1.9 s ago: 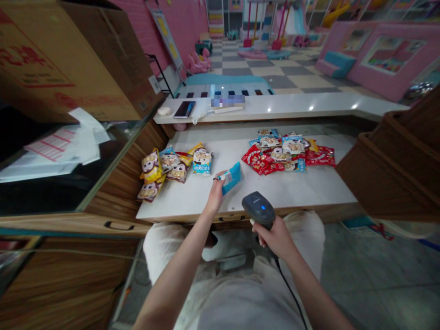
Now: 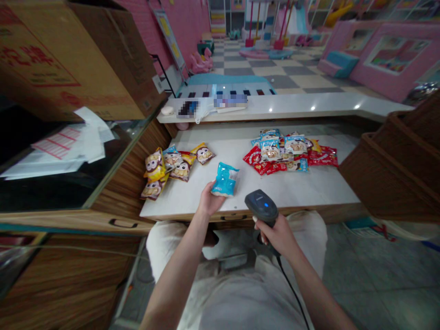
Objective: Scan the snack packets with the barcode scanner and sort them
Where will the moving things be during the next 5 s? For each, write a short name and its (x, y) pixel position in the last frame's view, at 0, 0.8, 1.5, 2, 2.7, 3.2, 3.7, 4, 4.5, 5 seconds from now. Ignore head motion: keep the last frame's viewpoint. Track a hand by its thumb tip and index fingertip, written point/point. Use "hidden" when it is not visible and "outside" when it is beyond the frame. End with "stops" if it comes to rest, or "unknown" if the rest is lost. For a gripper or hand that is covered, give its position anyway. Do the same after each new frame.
gray handheld barcode scanner: (262, 207) (259, 205) (277, 206) (284, 206) (273, 205) (263, 207) (250, 208) (251, 208) (271, 206) (291, 204)
blue snack packet: (225, 180) (225, 181) (259, 152) (276, 141) (270, 151) stops
yellow and brown snack packet: (203, 153) (203, 153) (203, 153) (203, 153) (208, 151) (227, 181) (229, 184) (230, 184) (246, 160) (286, 137)
left hand: (217, 180)/(219, 180) (218, 184)/(221, 179) (262, 155)/(262, 146) (278, 150)/(277, 135) (224, 156)/(216, 149) (212, 174)/(221, 173) (215, 176)/(225, 175) (215, 176)/(226, 175) (240, 158)/(243, 153) (294, 149)/(292, 133)
right hand: (253, 218)/(258, 230) (251, 219)/(256, 229) (269, 218)/(272, 227) (275, 218)/(276, 226) (264, 218)/(267, 227) (254, 219)/(260, 229) (244, 223)/(249, 230) (245, 222)/(250, 231) (263, 219)/(267, 228) (281, 214)/(283, 224)

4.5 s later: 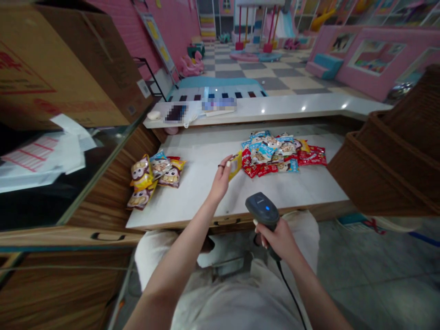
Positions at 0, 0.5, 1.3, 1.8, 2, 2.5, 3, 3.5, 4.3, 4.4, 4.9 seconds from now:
gray handheld barcode scanner: (263, 210) (281, 207) (249, 214) (247, 214) (245, 215) (244, 214) (244, 213) (253, 213) (253, 212) (252, 213) (249, 213)
yellow and brown snack packet: (235, 164) (275, 139) (271, 143) stops
yellow and brown snack packet: (141, 171) (141, 171) (139, 171) (142, 170) (183, 180) (208, 188) (208, 189) (216, 169) (229, 158) stops
left hand: (230, 162)/(233, 156) (284, 150)/(281, 135) (161, 183)/(136, 167) (151, 179)/(139, 168) (175, 182)/(178, 175) (199, 184)/(204, 183) (201, 184)/(205, 185) (212, 168)/(214, 164) (198, 171)/(192, 156) (180, 171)/(170, 155) (168, 166)/(159, 157)
right hand: (254, 224)/(259, 233) (272, 218)/(275, 228) (240, 229)/(246, 238) (237, 230)/(243, 240) (236, 230)/(243, 239) (235, 229)/(242, 238) (236, 228)/(243, 237) (245, 227)/(250, 236) (245, 227)/(251, 236) stops

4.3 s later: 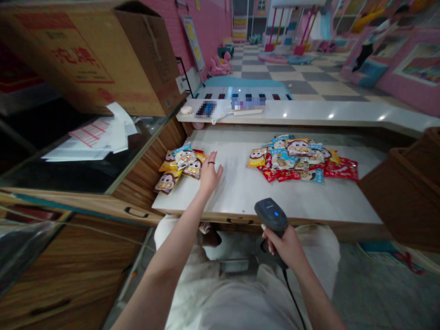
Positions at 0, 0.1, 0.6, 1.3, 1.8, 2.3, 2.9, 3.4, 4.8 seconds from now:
gray handheld barcode scanner: (272, 215) (270, 216) (267, 216) (263, 214) (257, 213) (263, 214) (283, 216) (267, 215) (251, 213)
blue snack packet: (184, 156) (184, 156) (187, 152) (234, 182) (236, 185) (236, 183) (265, 153) stops
yellow and brown snack packet: (195, 167) (195, 167) (195, 167) (195, 167) (195, 167) (195, 167) (195, 167) (197, 164) (232, 182)
left hand: (220, 166)/(216, 151) (203, 164)/(197, 148) (193, 158)/(186, 148) (217, 176)/(226, 176) (227, 178)/(231, 182) (223, 175)/(231, 181) (277, 160)/(273, 150) (215, 169)/(207, 160) (228, 181)/(231, 181)
right hand: (261, 228)/(266, 238) (260, 228)/(264, 238) (258, 228)/(262, 239) (254, 227)/(259, 237) (249, 226)/(254, 236) (254, 228)/(259, 237) (273, 226)/(276, 237) (257, 227)/(262, 238) (245, 228)/(249, 234)

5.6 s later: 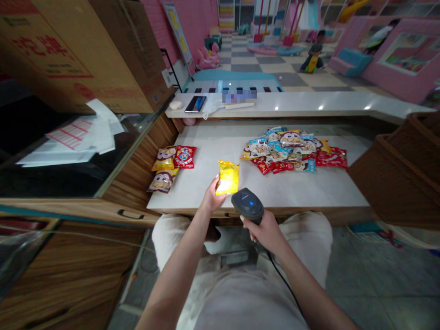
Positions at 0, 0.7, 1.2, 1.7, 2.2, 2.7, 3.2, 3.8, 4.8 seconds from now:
gray handheld barcode scanner: (247, 205) (247, 205) (247, 205) (267, 205) (282, 204) (259, 207) (257, 209) (252, 206) (245, 204)
yellow and brown snack packet: (228, 178) (228, 177) (228, 177) (244, 151) (271, 137) (265, 138) stops
yellow and brown snack packet: (162, 182) (162, 182) (162, 182) (162, 182) (162, 182) (161, 180) (183, 180) (224, 176) hidden
left hand: (226, 184)/(225, 177) (222, 173)/(228, 175) (222, 175)/(227, 175) (244, 156)/(242, 149) (279, 141)/(274, 130) (181, 181)/(169, 170) (187, 187)/(181, 177) (216, 176)/(224, 173) unknown
right hand: (242, 219)/(247, 226) (241, 219)/(246, 227) (241, 219)/(247, 227) (260, 217)/(264, 226) (272, 215)/(275, 224) (251, 221)/(256, 229) (248, 222)/(254, 231) (244, 219)/(250, 227) (239, 219)/(245, 228)

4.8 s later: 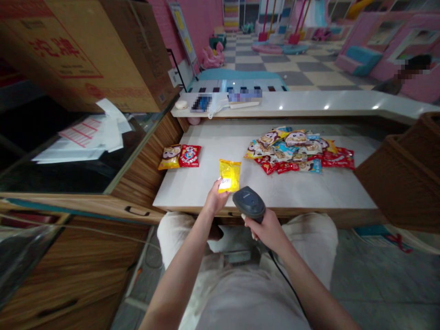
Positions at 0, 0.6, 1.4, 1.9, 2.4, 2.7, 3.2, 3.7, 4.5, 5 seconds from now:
gray handheld barcode scanner: (250, 204) (274, 205) (278, 205) (267, 205) (263, 206) (259, 205) (258, 202) (260, 202) (277, 203) (266, 203)
yellow and brown snack packet: hidden (241, 163) (264, 168) stops
yellow and brown snack packet: (170, 158) (170, 158) (170, 158) (170, 156) (201, 169) (224, 179) (229, 181) (229, 181) (252, 157) (242, 159)
right hand: (243, 218)/(249, 227) (264, 217)/(268, 227) (268, 217)/(272, 227) (258, 217)/(263, 226) (254, 218)/(259, 228) (251, 217)/(256, 228) (251, 215)/(255, 224) (252, 215)/(256, 225) (266, 214)/(270, 224) (257, 215)/(261, 224)

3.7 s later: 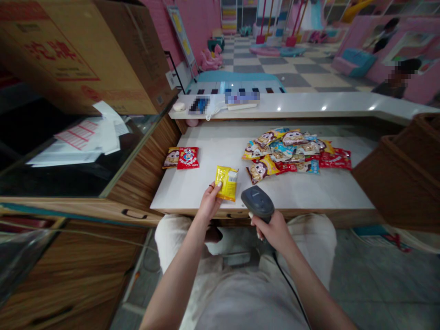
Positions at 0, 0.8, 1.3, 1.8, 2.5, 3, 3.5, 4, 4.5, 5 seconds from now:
gray handheld barcode scanner: (258, 204) (275, 205) (264, 205) (263, 205) (258, 204) (258, 204) (263, 205) (268, 205) (259, 205) (259, 207)
yellow and brown snack packet: (227, 182) (251, 159) (238, 160) stops
red snack packet: (188, 158) (188, 158) (190, 154) (201, 161) (226, 179) (226, 180) (225, 165) (250, 155) stops
yellow and brown snack packet: (171, 158) (171, 158) (171, 158) (171, 158) (171, 158) (171, 158) (171, 158) (171, 158) (175, 155) (203, 167)
left hand: (222, 183)/(222, 182) (262, 168)/(254, 153) (201, 161)/(190, 151) (199, 166)/(198, 159) (219, 180)/(223, 175) (220, 181)/(224, 177) (227, 170)/(222, 160) (251, 165)/(245, 152) (186, 162)/(177, 153) (197, 168)/(199, 166)
right hand: (250, 217)/(255, 227) (264, 216)/(268, 226) (255, 217)/(260, 226) (254, 218)/(259, 227) (250, 217)/(255, 226) (250, 216)/(255, 227) (255, 218)/(259, 226) (258, 216)/(263, 226) (251, 218)/(256, 228) (250, 219)/(256, 228)

